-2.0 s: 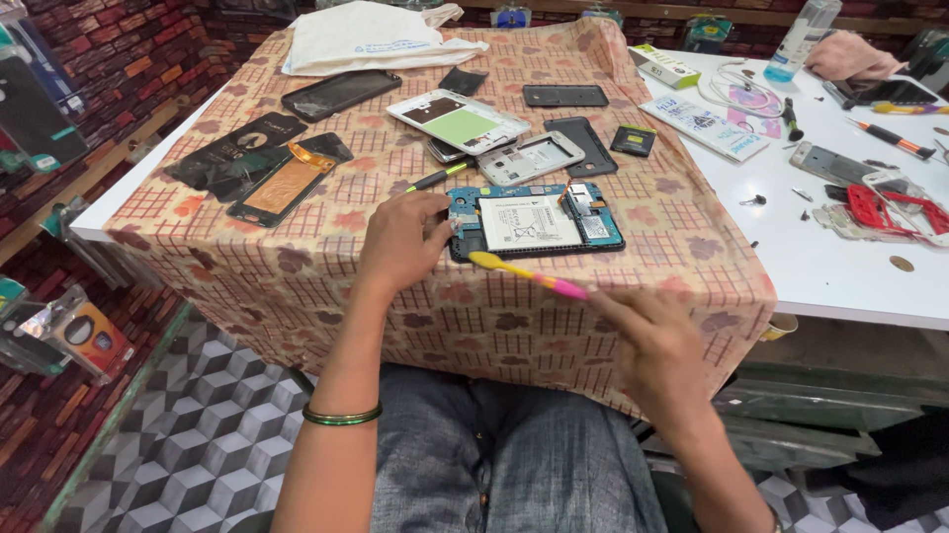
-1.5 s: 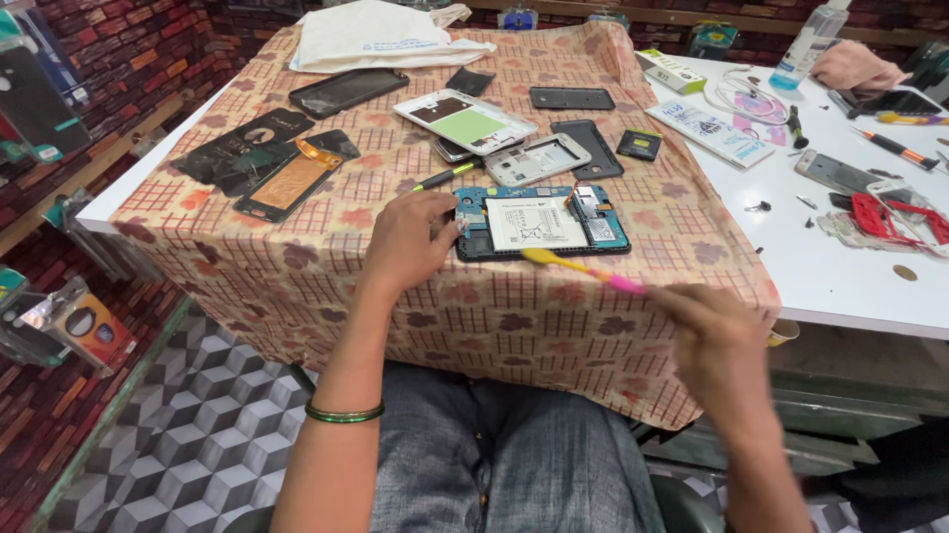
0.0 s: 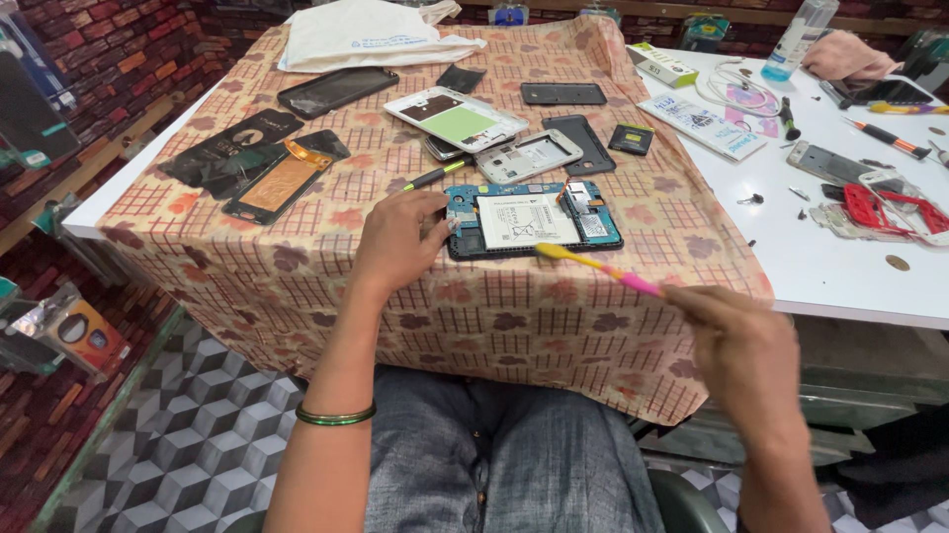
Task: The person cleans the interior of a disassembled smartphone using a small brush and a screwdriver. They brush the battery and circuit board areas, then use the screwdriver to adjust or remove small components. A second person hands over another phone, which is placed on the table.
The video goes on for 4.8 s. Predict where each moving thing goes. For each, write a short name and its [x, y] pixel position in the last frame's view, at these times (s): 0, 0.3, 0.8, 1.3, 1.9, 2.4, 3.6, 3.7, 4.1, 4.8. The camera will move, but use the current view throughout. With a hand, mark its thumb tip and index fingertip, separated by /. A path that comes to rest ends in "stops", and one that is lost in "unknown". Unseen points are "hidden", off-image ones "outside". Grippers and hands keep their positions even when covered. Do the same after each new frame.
yellow and pink toothbrush: [632, 280] [675, 275] [642, 275] [656, 278] [644, 282] [565, 256] [508, 287] [510, 290] [505, 289] [506, 306]
right hand: [688, 307]/[667, 291] [730, 300]/[720, 274] [699, 304]/[680, 285] [710, 310]/[693, 289] [697, 314]/[682, 299] [609, 309]/[595, 276] [541, 352]/[535, 319] [541, 357]/[532, 323] [528, 355]/[524, 323] [538, 384]/[532, 346]

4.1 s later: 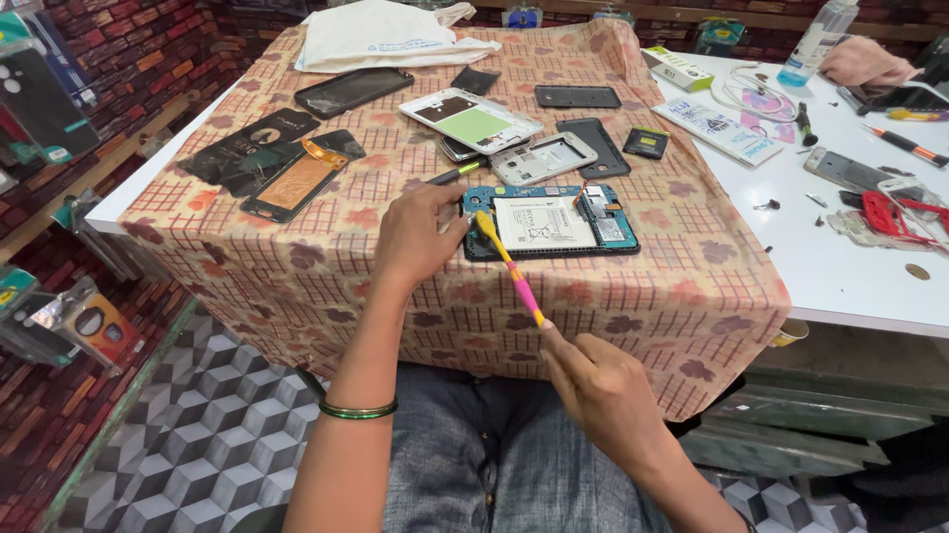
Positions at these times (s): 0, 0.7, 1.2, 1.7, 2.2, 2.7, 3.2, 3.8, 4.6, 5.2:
yellow and pink toothbrush: [523, 290] [524, 307] [525, 294] [545, 230] [528, 238] [548, 253] [562, 242] [618, 238] [632, 261] [653, 277]
left hand: [462, 222]/[460, 195] [462, 219]/[468, 205] [460, 219]/[466, 205] [459, 221]/[467, 206] [458, 221]/[466, 207] [459, 222]/[467, 205] [459, 221]/[465, 208] [458, 222]/[466, 207] [461, 222]/[467, 207] [486, 235]/[464, 207]
right hand: [546, 357]/[542, 324] [555, 386]/[550, 347] [547, 367]/[544, 330] [571, 280]/[566, 253] [549, 290]/[546, 264] [585, 305]/[582, 280] [581, 294]/[580, 274] [641, 292]/[640, 268] [655, 321]/[652, 295] [691, 343]/[682, 311]

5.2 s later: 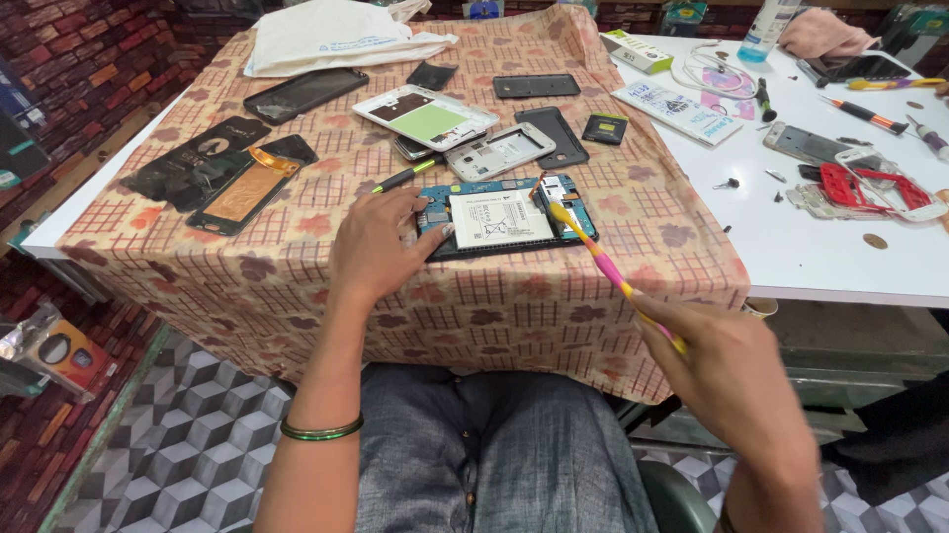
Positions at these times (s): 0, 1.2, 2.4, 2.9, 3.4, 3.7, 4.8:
yellow and pink toothbrush: [605, 265] [622, 246] [620, 242] [617, 247] [624, 248] [619, 242] [635, 259]
left hand: [442, 233]/[419, 206] [556, 251]/[541, 175] [554, 259]/[551, 193] stops
right hand: [645, 329]/[635, 298] [646, 305]/[646, 278] [637, 299]/[637, 274] [641, 309]/[639, 282] [645, 307]/[645, 281] [644, 305]/[643, 279] [665, 324]/[655, 287]

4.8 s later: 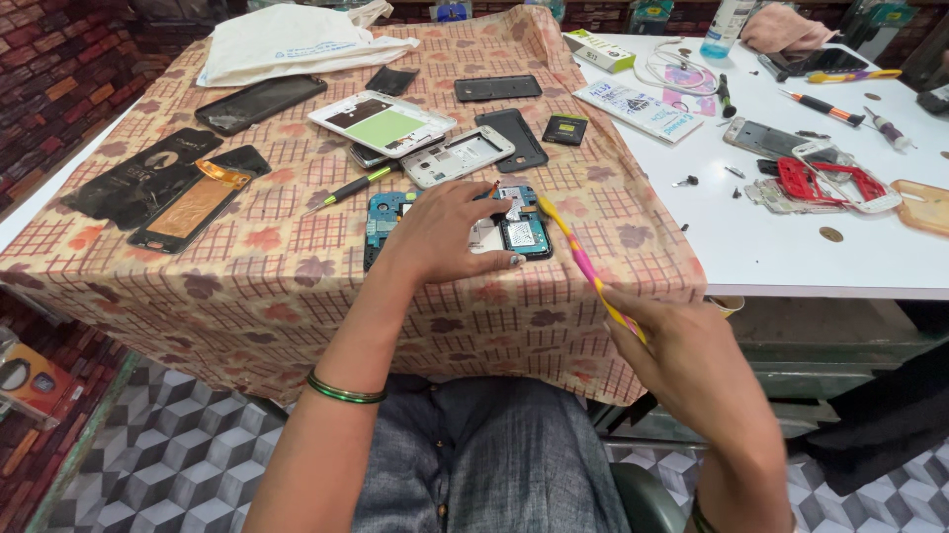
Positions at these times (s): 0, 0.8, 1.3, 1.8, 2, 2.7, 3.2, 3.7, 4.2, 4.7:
yellow and pink toothbrush: [583, 262] [591, 275] [608, 284] [605, 265] [606, 267] [593, 264] [587, 269] [581, 273] [581, 276] [585, 281]
right hand: [613, 327]/[604, 290] [619, 344]/[613, 305] [649, 351]/[647, 315] [628, 296]/[645, 289] [625, 296]/[651, 290] [613, 302]/[604, 271] [607, 308]/[595, 274] [599, 315]/[585, 280] [602, 319]/[585, 285] [602, 324]/[590, 295]

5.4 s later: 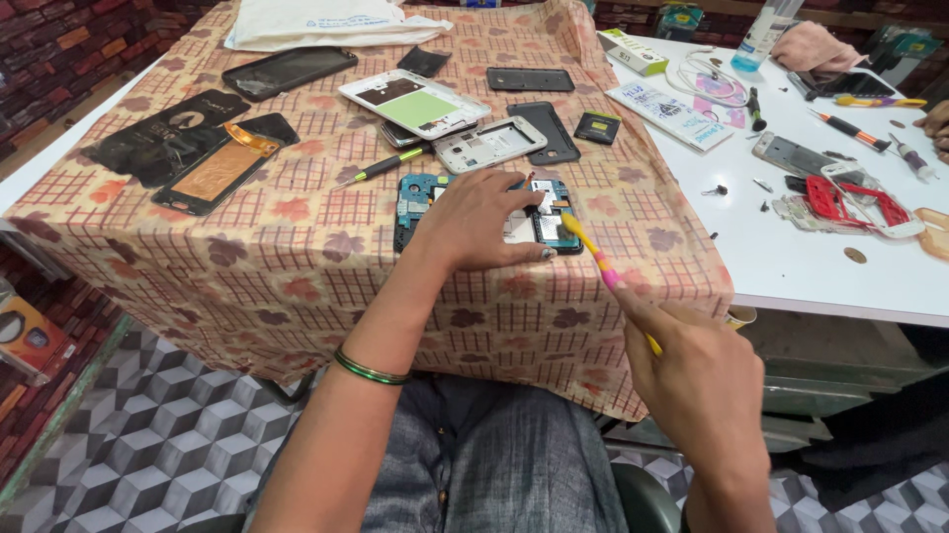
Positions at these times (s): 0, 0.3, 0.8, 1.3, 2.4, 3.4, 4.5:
yellow and pink toothbrush: [609, 277] [612, 283] [621, 286] [608, 272] [595, 264] [594, 271] [596, 260]
left hand: [539, 255]/[538, 196] [539, 256]/[538, 195] [540, 254]/[538, 197] [539, 255]/[537, 196] [539, 253]/[535, 197] [539, 256]/[537, 217] [539, 258]/[532, 216]
right hand: [629, 322]/[615, 285] [633, 330]/[621, 292] [638, 336]/[629, 301] [628, 320]/[613, 281] [613, 311]/[602, 277] [613, 318]/[603, 282] [611, 301]/[599, 269]

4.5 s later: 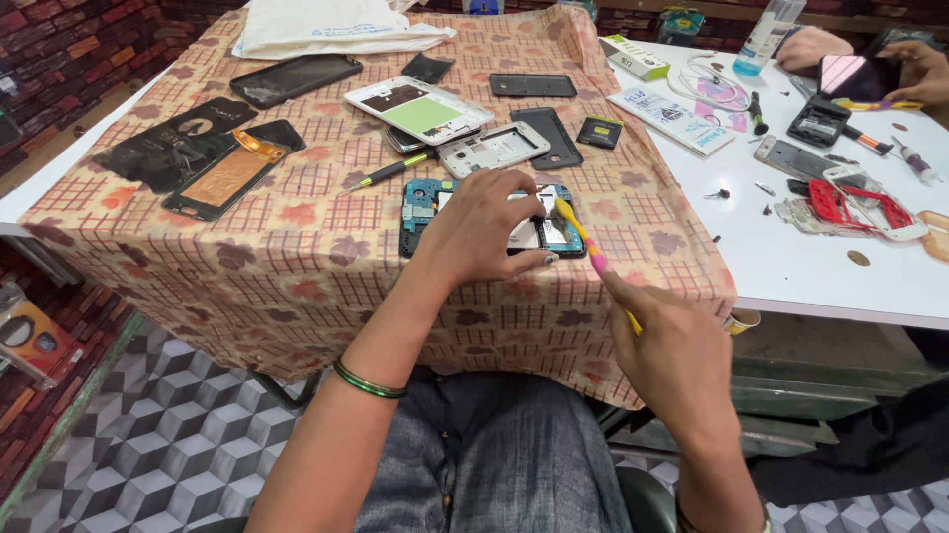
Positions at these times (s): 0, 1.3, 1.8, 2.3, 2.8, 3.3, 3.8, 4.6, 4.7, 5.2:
yellow and pink toothbrush: [599, 262] [586, 256] [594, 235] [578, 232] [573, 238] [586, 270] [579, 249] [570, 246] [576, 262] [574, 234]
left hand: [543, 260]/[536, 218] [522, 228]/[521, 188] [515, 222]/[510, 204] stops
right hand: [614, 303]/[602, 271] [602, 295]/[597, 262] [614, 271]/[620, 253] [593, 276]/[592, 242] [591, 279]/[586, 248] [612, 320]/[605, 287] [596, 291]/[593, 259] [589, 292]/[581, 259] [597, 310]/[591, 278] [597, 275]/[592, 248]

